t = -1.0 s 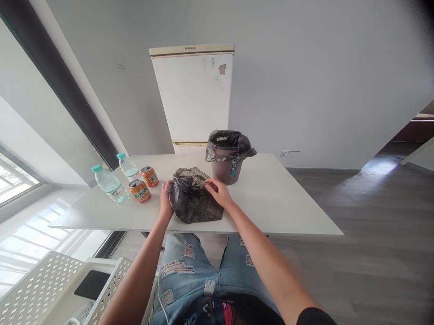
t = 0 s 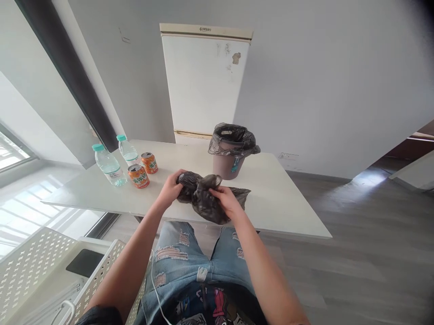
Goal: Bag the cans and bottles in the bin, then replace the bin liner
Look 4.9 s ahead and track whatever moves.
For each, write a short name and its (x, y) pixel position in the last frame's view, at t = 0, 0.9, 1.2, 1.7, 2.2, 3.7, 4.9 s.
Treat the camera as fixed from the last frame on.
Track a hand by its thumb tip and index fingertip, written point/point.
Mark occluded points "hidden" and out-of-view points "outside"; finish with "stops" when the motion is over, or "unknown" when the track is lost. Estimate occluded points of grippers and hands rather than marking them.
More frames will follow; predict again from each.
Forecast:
left hand: (184, 186)/(192, 178) (196, 194)/(197, 183) (190, 193)/(189, 182) (176, 219)/(182, 205) (181, 187)/(179, 185) (183, 197)/(186, 187) (169, 190)/(168, 188)

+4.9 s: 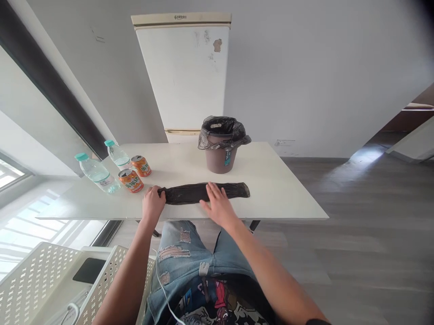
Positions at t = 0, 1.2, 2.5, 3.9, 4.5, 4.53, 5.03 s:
black plastic trash bag: (202, 192) (224, 188) (220, 188) (245, 190) (243, 189) (244, 188) (239, 187)
left hand: (163, 191)/(163, 189) (224, 192)/(223, 181) (208, 183)/(210, 184) (244, 192)/(245, 181) (248, 193)/(248, 182) (246, 192)/(246, 180) (206, 188)/(208, 183)
right hand: (204, 199)/(208, 184) (230, 183)/(226, 173) (232, 192)/(227, 191) (255, 179)/(247, 169) (252, 178)/(244, 172) (251, 178)/(243, 172) (232, 193)/(226, 184)

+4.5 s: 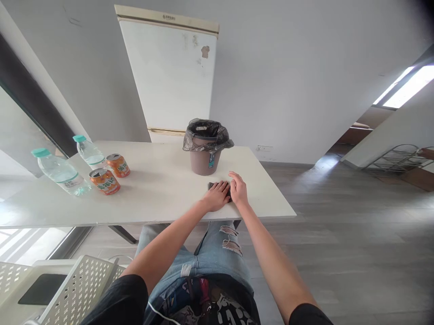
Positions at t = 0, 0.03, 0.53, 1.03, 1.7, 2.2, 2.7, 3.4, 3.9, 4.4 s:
black plastic trash bag: (225, 191) (225, 190) (221, 189) (250, 192) (250, 192) (264, 189) (259, 192) stops
left hand: (229, 195)/(230, 184) (228, 194)/(228, 183) (189, 190)/(191, 185) (190, 190)/(191, 185) (238, 191)/(236, 185) (269, 184)/(264, 190) (231, 197)/(231, 193) (200, 199)/(203, 192) (198, 202)/(201, 196) (196, 201)/(201, 194)
right hand: (233, 180)/(227, 175) (232, 181)/(225, 175) (215, 195)/(209, 186) (255, 197)/(249, 188) (261, 189)/(255, 184) (267, 185)/(262, 177) (265, 186)/(261, 182) (268, 190)/(268, 188) unknown

